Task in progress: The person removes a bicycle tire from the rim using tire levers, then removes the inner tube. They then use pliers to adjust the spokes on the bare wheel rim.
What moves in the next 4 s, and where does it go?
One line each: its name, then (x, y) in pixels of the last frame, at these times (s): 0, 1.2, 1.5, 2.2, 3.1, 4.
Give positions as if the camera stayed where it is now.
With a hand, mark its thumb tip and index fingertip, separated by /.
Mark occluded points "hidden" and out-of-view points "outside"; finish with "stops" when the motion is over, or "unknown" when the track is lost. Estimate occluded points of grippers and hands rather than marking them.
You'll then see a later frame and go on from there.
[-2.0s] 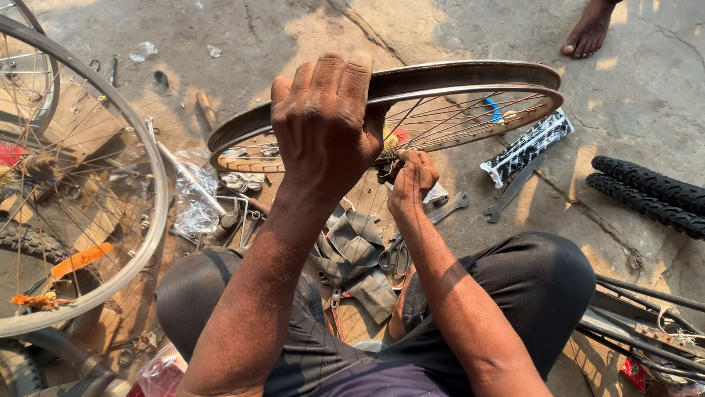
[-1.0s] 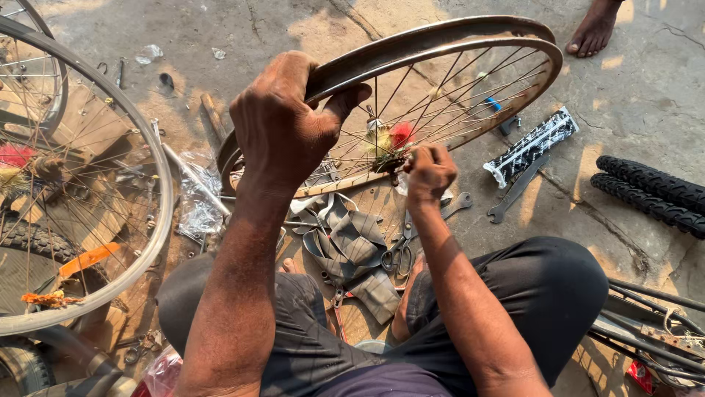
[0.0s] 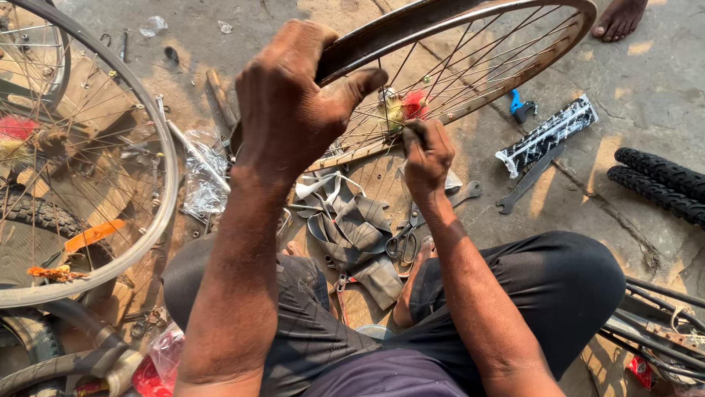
rusty spoked bicycle wheel without tire: (405, 101) (409, 58) (403, 32) (380, 67) (397, 107) (408, 119)
metal pliers: hidden hidden hidden (434, 146) (387, 173) (391, 209)
left hand: (379, 73)/(334, 61) (373, 102)/(357, 88) (362, 101)/(361, 56) (339, 74)/(309, 75) (367, 87)/(347, 89) (419, 98)/(418, 95)
right hand: (411, 127)/(409, 124) (333, 171)/(336, 166) (328, 168)/(329, 164) (414, 162)/(412, 155) (383, 175)/(376, 173) (382, 177)/(366, 180)

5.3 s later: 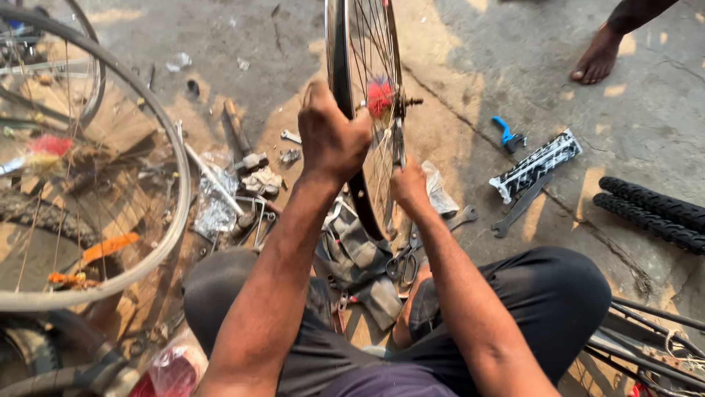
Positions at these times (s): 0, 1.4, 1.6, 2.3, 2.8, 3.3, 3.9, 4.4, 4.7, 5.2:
rusty spoked bicycle wheel without tire: (372, 101) (442, 110) (460, 110) (392, 111) (384, 121) (374, 102) (394, 115) (395, 115) (396, 119) (397, 124)
metal pliers: (397, 160) (422, 195) (446, 188) (411, 183) (417, 173) (420, 179) (405, 183) stops
left hand: (361, 102)/(338, 92) (456, 142)/(442, 124) (469, 155)/(461, 124) (418, 67)/(399, 63) (392, 61)/(379, 64) (401, 61)/(386, 67) (429, 114)/(404, 102) (432, 126)/(406, 112) (433, 130)/(407, 118) (431, 132)/(403, 121)
right hand: (394, 162)/(396, 159) (429, 171)/(429, 174) (433, 183)/(432, 190) (409, 200)/(416, 191) (414, 214)/(423, 206) (409, 181)/(408, 186) (395, 196)/(406, 178) (393, 190)/(404, 176) (393, 190)/(399, 176) (385, 182)/(390, 174)

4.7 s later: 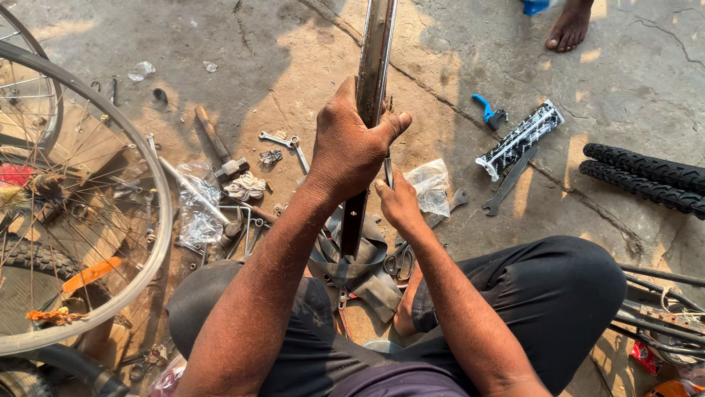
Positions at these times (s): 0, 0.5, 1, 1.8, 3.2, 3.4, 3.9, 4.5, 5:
rusty spoked bicycle wheel without tire: (369, 110) (370, 115) (364, 109) (343, 105) (338, 110) (337, 111) (328, 116) (316, 116) (335, 118)
metal pliers: (389, 172) (385, 176) (414, 145) (367, 171) (374, 163) (375, 162) (373, 166) (401, 175) (379, 166)
left hand: (408, 118)/(380, 108) (406, 120)/(377, 112) (394, 115)/(371, 103) (364, 98)/(340, 100) (362, 118)/(337, 115) (361, 120)/(338, 116) (347, 114)/(323, 111) (327, 99)/(307, 99) (365, 113)/(340, 107)
right hand: (377, 182)/(382, 167) (369, 174)/(373, 166) (414, 165)/(406, 154) (361, 185)/(359, 180) (368, 178)/(381, 153) (369, 173)/(379, 154) (362, 176)/(362, 179) (389, 187)/(393, 190) (373, 183)/(377, 168)

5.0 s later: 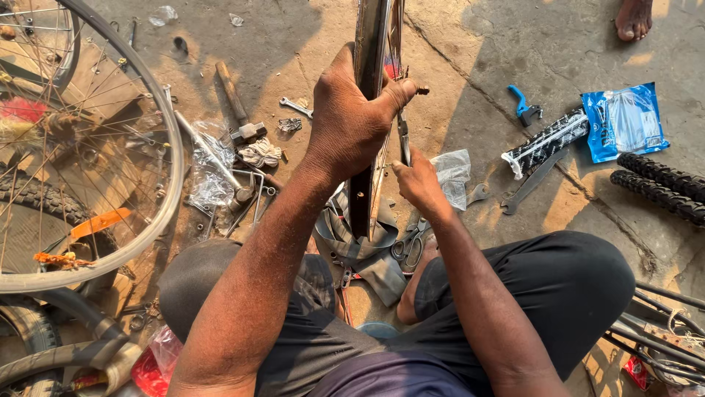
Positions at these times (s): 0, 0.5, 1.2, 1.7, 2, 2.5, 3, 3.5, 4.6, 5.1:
rusty spoked bicycle wheel without tire: (377, 88) (390, 93) (392, 94) (383, 84) (367, 78) (400, 88) (403, 87) (404, 87) (358, 97) (370, 87)
metal pliers: (404, 148) (409, 149) (413, 157) (393, 199) (449, 160) (418, 151) (422, 148) (426, 145) (453, 154) (402, 137)
left hand: (412, 86)/(384, 77) (416, 103)/(393, 85) (410, 111)/(393, 91) (403, 77)/(386, 63) (369, 63)/(353, 60) (429, 109)/(407, 96) (431, 118)/(412, 101) (424, 124)/(403, 113) (385, 41)/outside (407, 81)/(385, 50)
right hand: (396, 165)/(401, 149) (401, 163)/(404, 166) (417, 170)/(415, 168) (397, 194)/(399, 195) (434, 155)/(432, 161) (403, 162)/(407, 154) (408, 165)/(419, 148) (412, 154)/(421, 145) (418, 147)/(421, 141) (381, 161)/(383, 158)

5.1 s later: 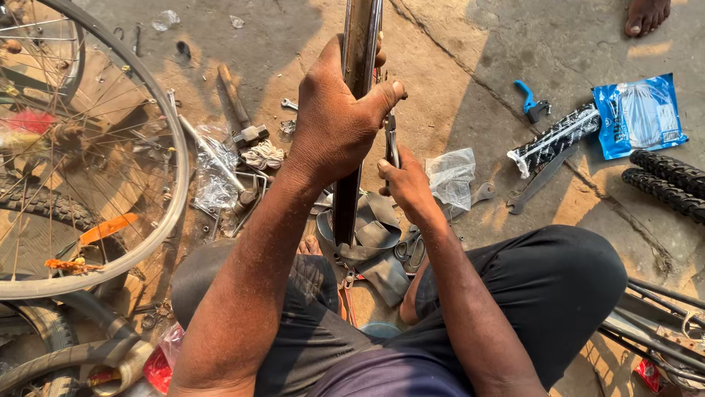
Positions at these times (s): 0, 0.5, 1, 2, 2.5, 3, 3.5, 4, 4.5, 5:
rusty spoked bicycle wheel without tire: (361, 94) (360, 94) (363, 98) (385, 113) (374, 102) (390, 109) (393, 111) (400, 123) (400, 117) (407, 108)
metal pliers: (392, 146) (401, 188) stops
left hand: (399, 88)/(375, 55) (397, 102)/(375, 74) (384, 136)/(368, 104) (334, 170)/(342, 135) (358, 159)/(345, 124) (349, 179)/(354, 144) (368, 105)/(335, 79) (357, 97)/(338, 99) (361, 102)/(353, 89) (386, 83)/(378, 78)
right hand: (381, 162)/(384, 158) (398, 129)/(402, 128) (400, 115)/(396, 127) (415, 109)/(414, 120) (411, 103)/(403, 109) (438, 104)/(433, 114) (429, 115)/(426, 126) (427, 145)/(429, 126) (429, 136)/(430, 141) (415, 147)/(397, 139)

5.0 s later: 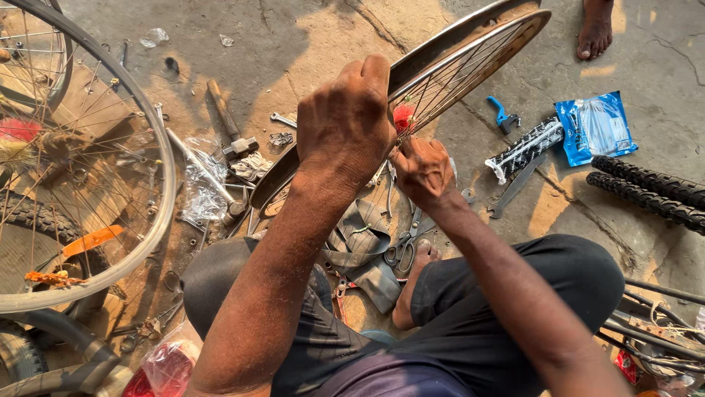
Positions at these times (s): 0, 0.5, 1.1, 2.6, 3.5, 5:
rusty spoked bicycle wheel without tire: (397, 116) (398, 119) (399, 130) (394, 134) stops
left hand: (380, 90)/(373, 85) (419, 105)/(400, 77) (439, 114)/(404, 81) (435, 113)/(401, 87) (435, 119)/(402, 93) (411, 141)/(395, 106)
right hand: (403, 155)/(386, 146) (404, 148)/(411, 142) (404, 147)/(410, 132) (401, 149)/(399, 136) (388, 148)/(397, 134) (402, 149)/(414, 141)

